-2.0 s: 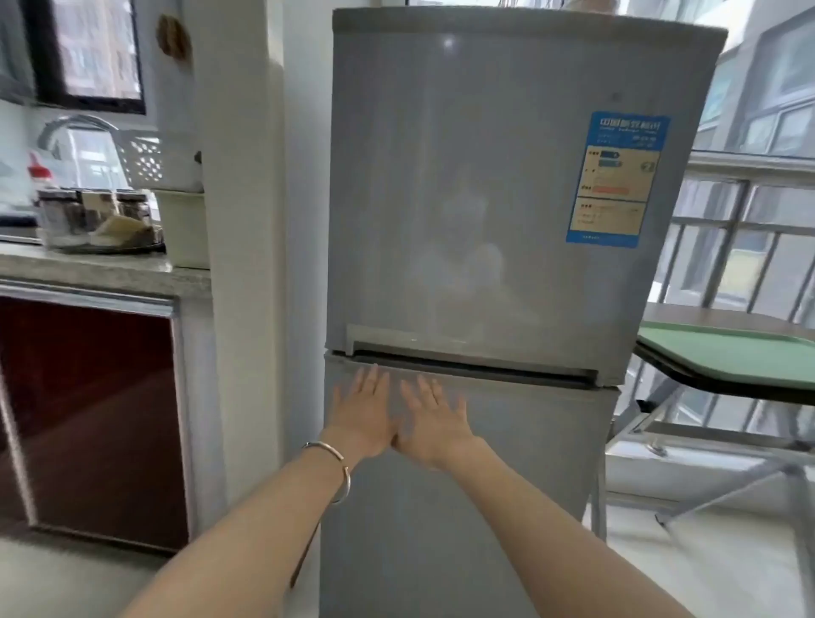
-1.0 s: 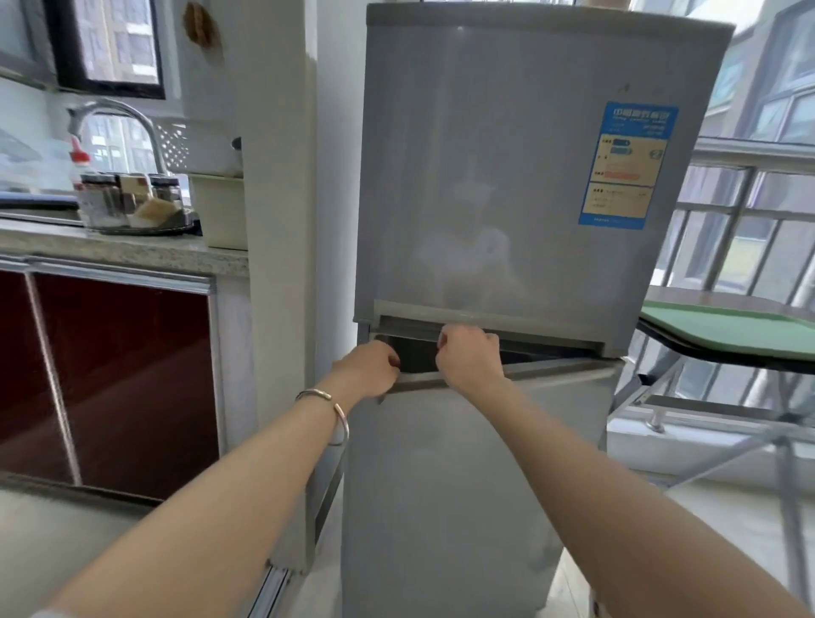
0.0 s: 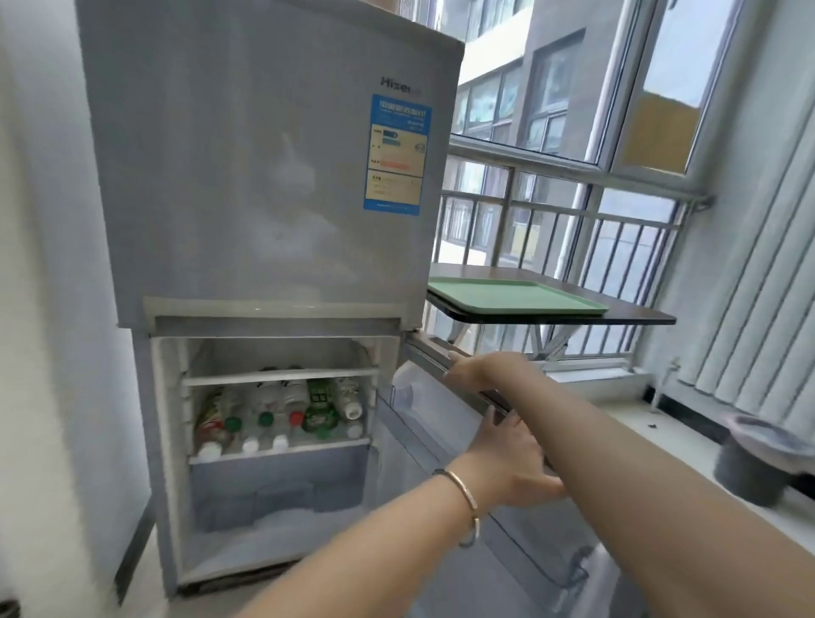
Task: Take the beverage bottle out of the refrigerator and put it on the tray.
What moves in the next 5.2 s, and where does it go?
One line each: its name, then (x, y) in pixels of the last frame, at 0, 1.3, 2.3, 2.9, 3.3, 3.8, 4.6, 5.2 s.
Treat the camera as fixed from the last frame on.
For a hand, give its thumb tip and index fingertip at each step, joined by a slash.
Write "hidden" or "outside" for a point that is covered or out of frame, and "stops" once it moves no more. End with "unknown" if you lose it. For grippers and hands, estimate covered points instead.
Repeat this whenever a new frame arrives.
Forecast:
gray lower refrigerator door: (478, 510) (519, 468) stops
clear bottle with yellow label: (348, 399) (346, 393) (346, 391) (470, 293) (501, 234) (454, 245) stops
left hand: (573, 474)/(546, 460) (315, 419)/(313, 394) (362, 414)/(358, 389) (484, 300)/(464, 275) (489, 239)/(483, 254) (447, 240)/(445, 253) (416, 302)/(413, 310) (307, 415)/(306, 424)
right hand: (440, 381)/(446, 357) (333, 426)/(348, 400) (348, 374)/(350, 359) (445, 340)/(471, 300) (475, 261)/(489, 261) (443, 272)/(462, 259) (422, 309)/(428, 313) (325, 430)/(325, 419)

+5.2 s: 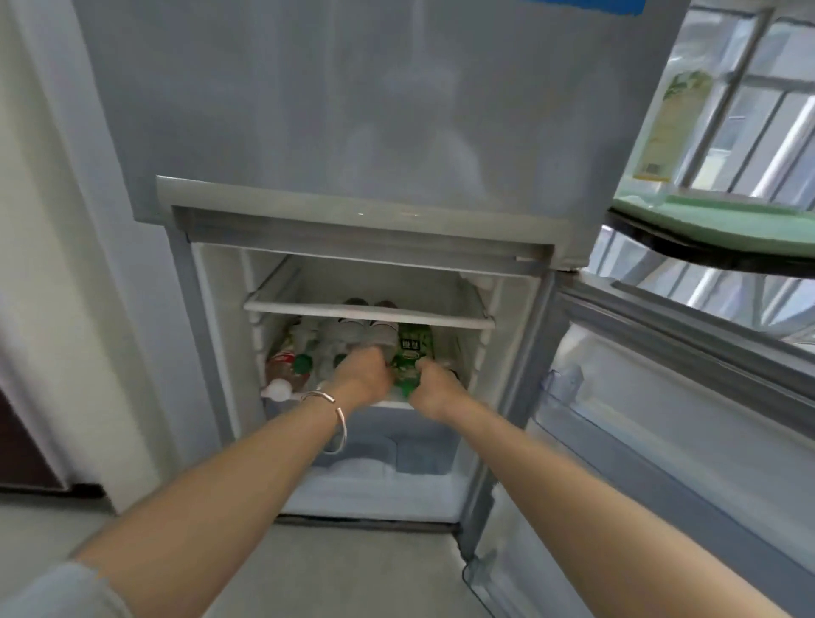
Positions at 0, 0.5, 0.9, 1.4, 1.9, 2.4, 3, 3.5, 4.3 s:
red-capped water bottle: (382, 331) (382, 335) (381, 332) (400, 366) (546, 315) outside (734, 114) (742, 106) (736, 110)
left hand: (389, 370)/(388, 381) (389, 364)/(359, 347) (389, 356)/(364, 343) (386, 360)/(378, 354) (667, 121)/(630, 124) outside (730, 154)/(723, 170) (758, 135)/(771, 151) (428, 330)/(417, 345)
right hand: (411, 395)/(413, 378) (407, 383)/(408, 360) (405, 385)/(414, 363) (415, 420)/(424, 365) (520, 397)/(570, 341) outside (711, 169)/(719, 163) (761, 147)/(780, 133) (451, 356)/(458, 321)

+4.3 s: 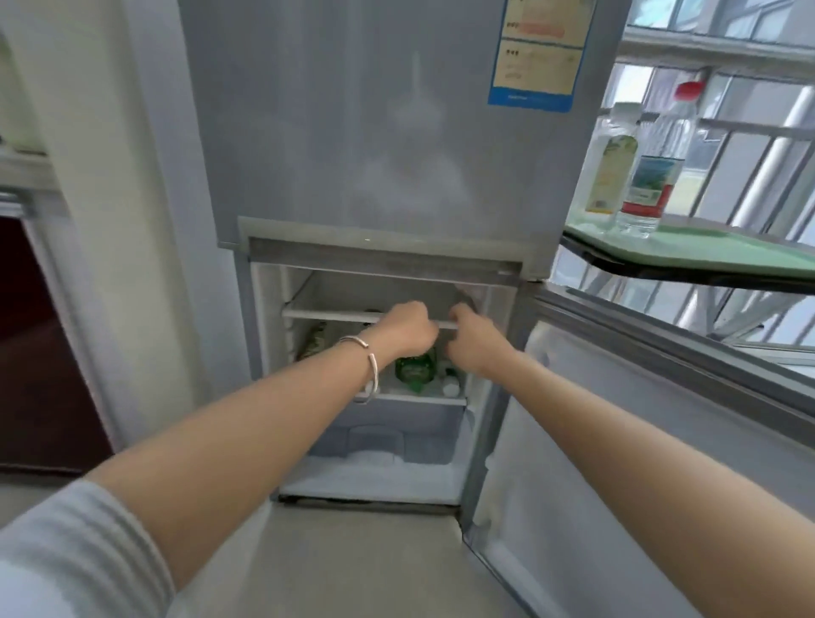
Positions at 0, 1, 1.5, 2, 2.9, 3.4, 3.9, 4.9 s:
green-capped water bottle with green and white label: hidden (368, 341) (361, 336) (446, 341) (775, 147) (708, 170) (718, 163) hidden
left hand: (430, 326)/(422, 339) (375, 365)/(348, 353) (361, 340)/(356, 339) (465, 247)/(442, 279) (743, 167)/(738, 203) (715, 177)/(693, 211) (750, 150)/(714, 180) (344, 385)/(341, 390)
right hand: (448, 346)/(453, 321) (399, 408)/(400, 370) (400, 401)/(405, 352) (426, 408)/(465, 353) (724, 201)/(773, 189) (678, 213)/(683, 215) (730, 193)/(739, 167) (368, 407)/(369, 390)

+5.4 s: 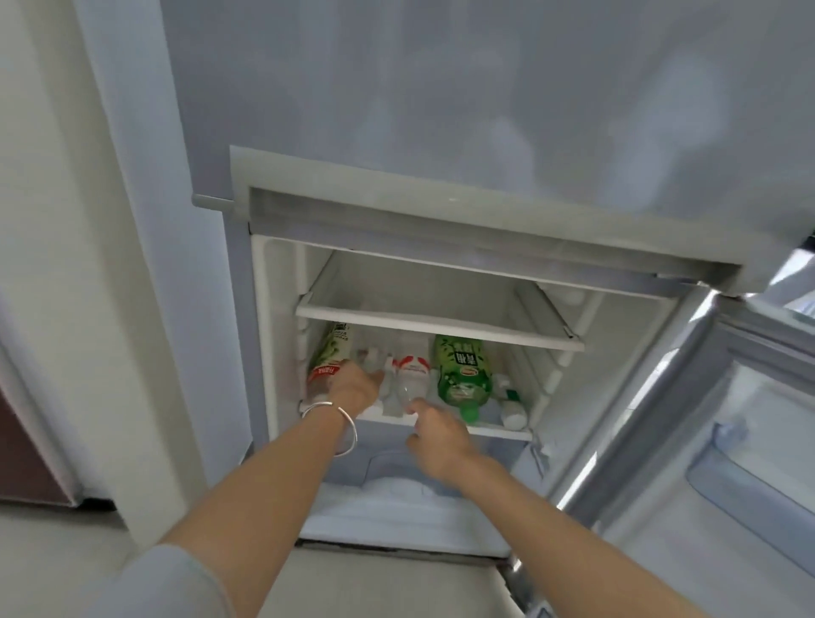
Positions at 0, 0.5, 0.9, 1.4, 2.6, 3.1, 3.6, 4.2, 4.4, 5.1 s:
unlabeled clear bottle with green cap: (369, 359) (369, 358) (465, 402) outside outside outside stops
white-capped clear bottle with green neck label: (507, 400) (507, 400) (507, 400) (507, 400) (507, 400) (507, 400) (506, 388) (496, 387) (501, 383) (546, 415)
left hand: (386, 375)/(368, 393) (368, 373)/(361, 380) (455, 336)/(441, 383) unknown
right hand: (419, 435)/(408, 412) (440, 452)/(429, 414) (482, 504)/(481, 407) outside outside (757, 304)/(730, 283) (510, 424)/(511, 421) (499, 416)/(516, 393) (501, 412)/(521, 391) (610, 359)/(622, 325)

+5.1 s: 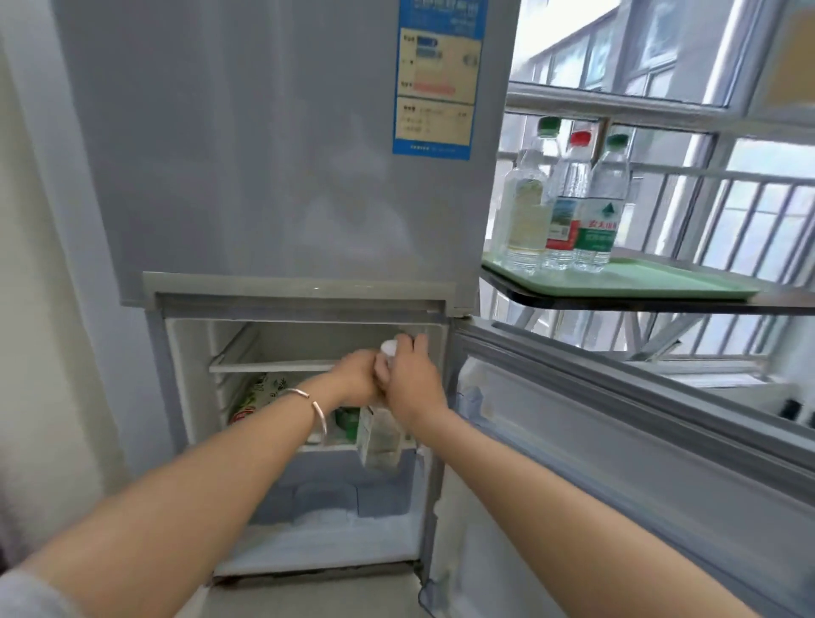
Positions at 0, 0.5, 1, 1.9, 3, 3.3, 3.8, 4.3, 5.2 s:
white-capped clear bottle with green neck label: (382, 414) (476, 304) (615, 173) (572, 212) stops
left hand: (389, 396)/(390, 396) (513, 276)/(498, 239) (590, 210)/(582, 208) (574, 229)/(573, 256) (343, 407)/(339, 428) (350, 422)/(345, 430) (364, 431)/(362, 438) (353, 414)/(358, 416) (405, 310)/(382, 314)
right hand: (388, 365)/(398, 345) (471, 324)/(506, 267) (569, 219)/(616, 208) (572, 240)/(594, 230) (339, 424)/(364, 404) (357, 442)/(365, 423) (373, 452)/(382, 429) (367, 454)/(379, 428) (356, 429)/(399, 387)

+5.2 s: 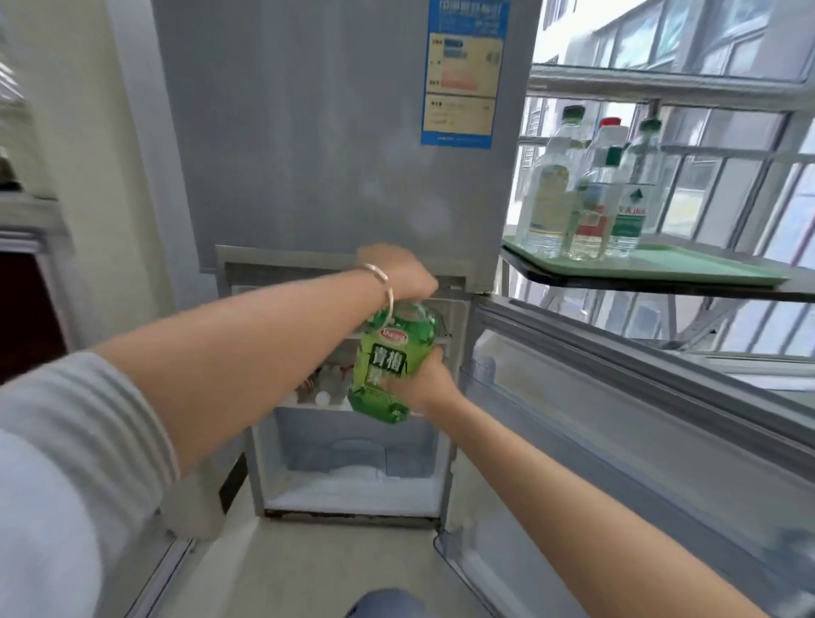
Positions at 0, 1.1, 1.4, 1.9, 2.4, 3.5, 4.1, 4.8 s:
green plum tea bottle: (391, 361) (665, 201) (665, 198) (654, 196) stops
white-capped water bottle with red and white label: hidden hidden hidden hidden hidden (350, 379) (345, 356) (462, 277)
left hand: (425, 283)/(406, 286) (649, 230)/(638, 189) (639, 247)/(630, 207) (643, 251)/(638, 239) (559, 217)/(555, 227) (370, 397)/(342, 400) (354, 350)/(346, 354) (509, 178)/(485, 193)
right hand: (381, 382)/(420, 353) (676, 203)/(675, 205) (632, 239)/(672, 212) (645, 244)/(669, 226) (575, 209)/(564, 200) (386, 418)/(390, 404) (379, 408)/(386, 383) (439, 329)/(463, 278)

